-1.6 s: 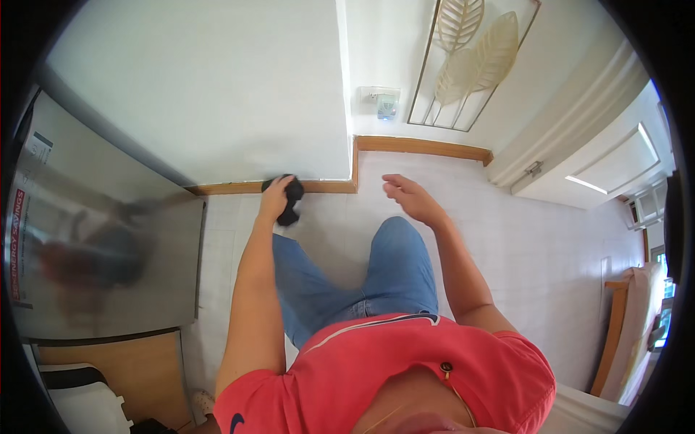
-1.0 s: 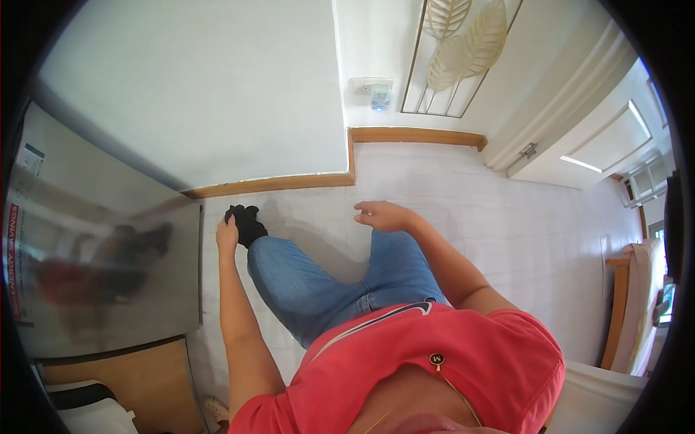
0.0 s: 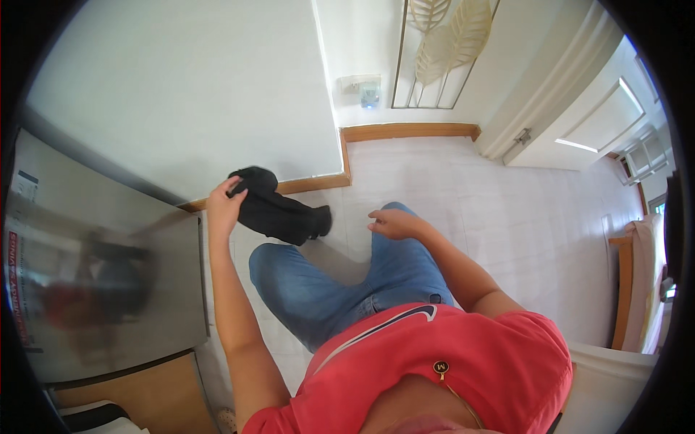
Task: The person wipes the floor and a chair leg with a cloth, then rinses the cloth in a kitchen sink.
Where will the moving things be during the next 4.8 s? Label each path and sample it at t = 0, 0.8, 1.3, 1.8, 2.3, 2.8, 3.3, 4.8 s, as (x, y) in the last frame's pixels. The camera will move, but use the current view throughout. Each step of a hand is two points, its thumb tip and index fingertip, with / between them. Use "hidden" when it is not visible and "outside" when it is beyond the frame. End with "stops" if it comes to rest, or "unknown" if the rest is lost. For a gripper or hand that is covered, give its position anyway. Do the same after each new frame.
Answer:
black cloth: (274, 210) (314, 223) (349, 217) (298, 222) (355, 215) (273, 221) (319, 207) (321, 262)
left hand: (244, 188)/(237, 178) (315, 227)/(306, 208) (363, 232)/(345, 206) (313, 226)/(305, 210) (373, 229)/(376, 214) (283, 215)/(271, 207) (331, 215)/(334, 201) (335, 276)/(331, 261)
right hand: (370, 227)/(371, 218) (385, 226)/(394, 222) (381, 265)/(401, 240) unknown

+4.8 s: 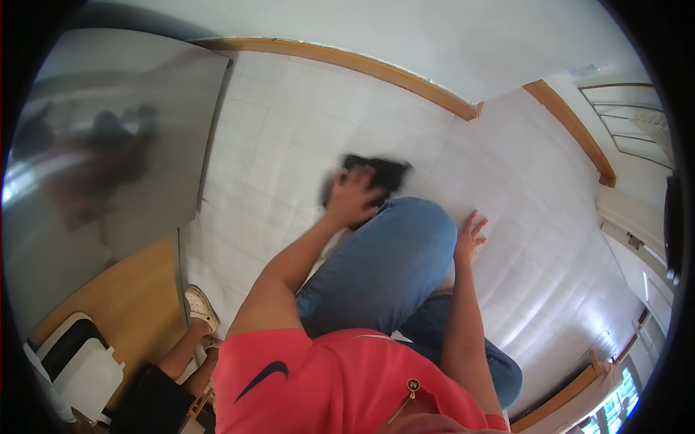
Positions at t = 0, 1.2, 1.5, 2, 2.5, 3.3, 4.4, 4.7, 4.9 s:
black cloth: (367, 182) (351, 165) (360, 162) (289, 214) (335, 126) (280, 88) (240, 115) (225, 246) (254, 212)
left hand: (376, 210)/(380, 188) (370, 182)/(369, 165) (376, 186)/(380, 167) (318, 209)/(299, 200) (346, 133)/(339, 122) (291, 67)/(275, 60) (258, 100)/(241, 91) (221, 228)/(211, 235) (280, 197)/(265, 191)

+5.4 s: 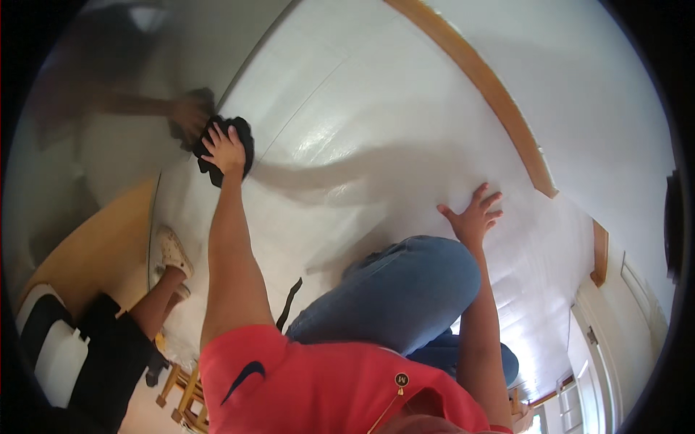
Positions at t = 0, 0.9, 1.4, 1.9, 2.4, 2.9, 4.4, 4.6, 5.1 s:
black cloth: (224, 150) (216, 181) (421, 178) (434, 99) (492, 272) (487, 276) (515, 263) (506, 302) (472, 284)
left hand: (235, 126)/(215, 123) (231, 165)/(217, 162) (413, 222)/(424, 203) (448, 128)/(450, 111) (513, 191)/(529, 183) (514, 188)/(528, 185) (513, 180)/(528, 178) (512, 181)/(526, 180) (516, 189)/(530, 187)

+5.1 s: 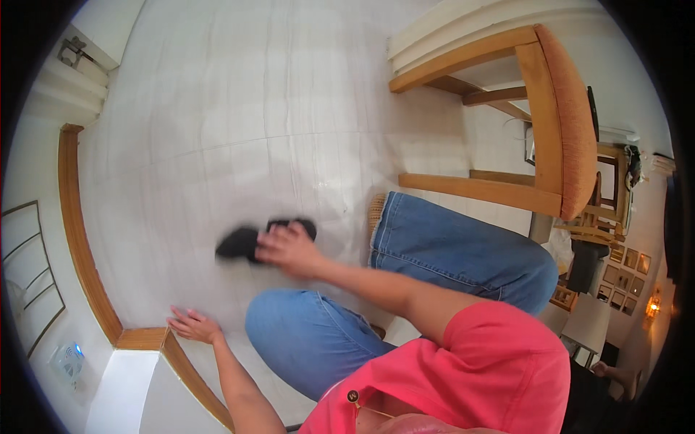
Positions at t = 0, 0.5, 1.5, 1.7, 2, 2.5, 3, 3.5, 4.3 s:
black cloth: (264, 241) (362, 128) (328, 209) (339, 175) (359, 225) (376, 183) (407, 229) (392, 205) (447, 156)
left hand: (186, 309)/(171, 306) (188, 305)/(171, 303) (180, 303)/(161, 304) (208, 280)/(180, 286) (267, 240)/(244, 227) (273, 238)/(256, 223) (365, 219)/(369, 191) (462, 184)/(458, 171) (469, 185)/(465, 168)
right hand: (281, 251)/(265, 246) (354, 152)/(355, 131) (343, 215)/(329, 204) (341, 201)/(330, 184) (371, 230)/(362, 217) (372, 203)/(367, 185) (405, 237)/(396, 227) (396, 223)/(387, 215) (439, 158)/(435, 148)

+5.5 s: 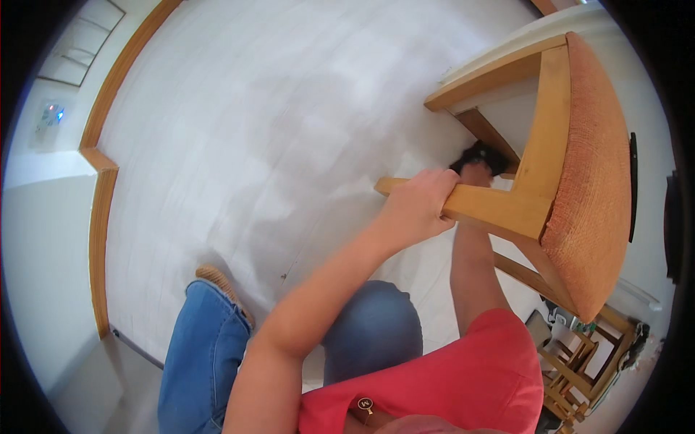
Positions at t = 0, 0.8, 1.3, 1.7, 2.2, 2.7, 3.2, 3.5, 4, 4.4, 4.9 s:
black cloth: (480, 161) (439, 122) (437, 207) (479, 213) (385, 251) (403, 261) (439, 266) (471, 276) (464, 273) (464, 275) (445, 279)
left hand: (453, 214)/(456, 185) (440, 204)/(444, 172) (442, 204)/(440, 180) (442, 202)/(437, 180) (436, 196)/(436, 170) (433, 197)/(436, 169) (435, 199)/(435, 171) (441, 198)/(441, 171) (437, 198)/(438, 170) (423, 194)/(431, 171) (401, 176)/(405, 149)
right hand: (465, 148)/(474, 145) (430, 141)/(443, 126) (418, 187)/(427, 170) (477, 179)/(489, 176) (392, 266)/(386, 248) (406, 275)/(411, 256) (431, 270)/(440, 257) (465, 265)/(473, 259) (465, 257)/(472, 257) (459, 260)/(465, 260) (431, 285)/(447, 277)

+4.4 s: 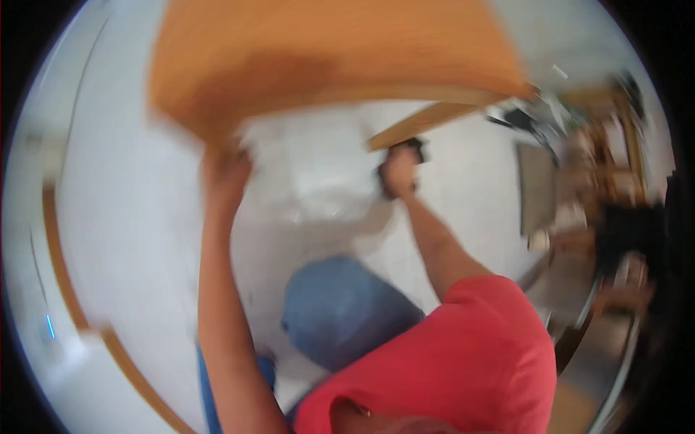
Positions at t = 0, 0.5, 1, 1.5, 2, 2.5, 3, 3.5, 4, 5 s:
black cloth: (401, 166) (383, 185) (308, 191) (271, 234) (192, 168) (167, 201) (249, 369) (167, 205) (303, 398) (258, 302)
left hand: (240, 156)/(232, 135) (221, 161)/(209, 141) (235, 159)/(218, 137) (197, 288)/(161, 275) (206, 281)/(167, 269) outside (319, 429)/(304, 426) outside/(345, 433) (376, 423)/(368, 419) outside/(384, 431)
right hand: (384, 159)/(389, 154) (375, 201)/(382, 181) (308, 209)/(300, 193) (285, 246)/(266, 242) (192, 185)/(181, 171) (159, 217)/(148, 200) (255, 368)/(248, 376) (153, 219)/(145, 206) (304, 396)/(297, 402) (269, 295)/(259, 307)

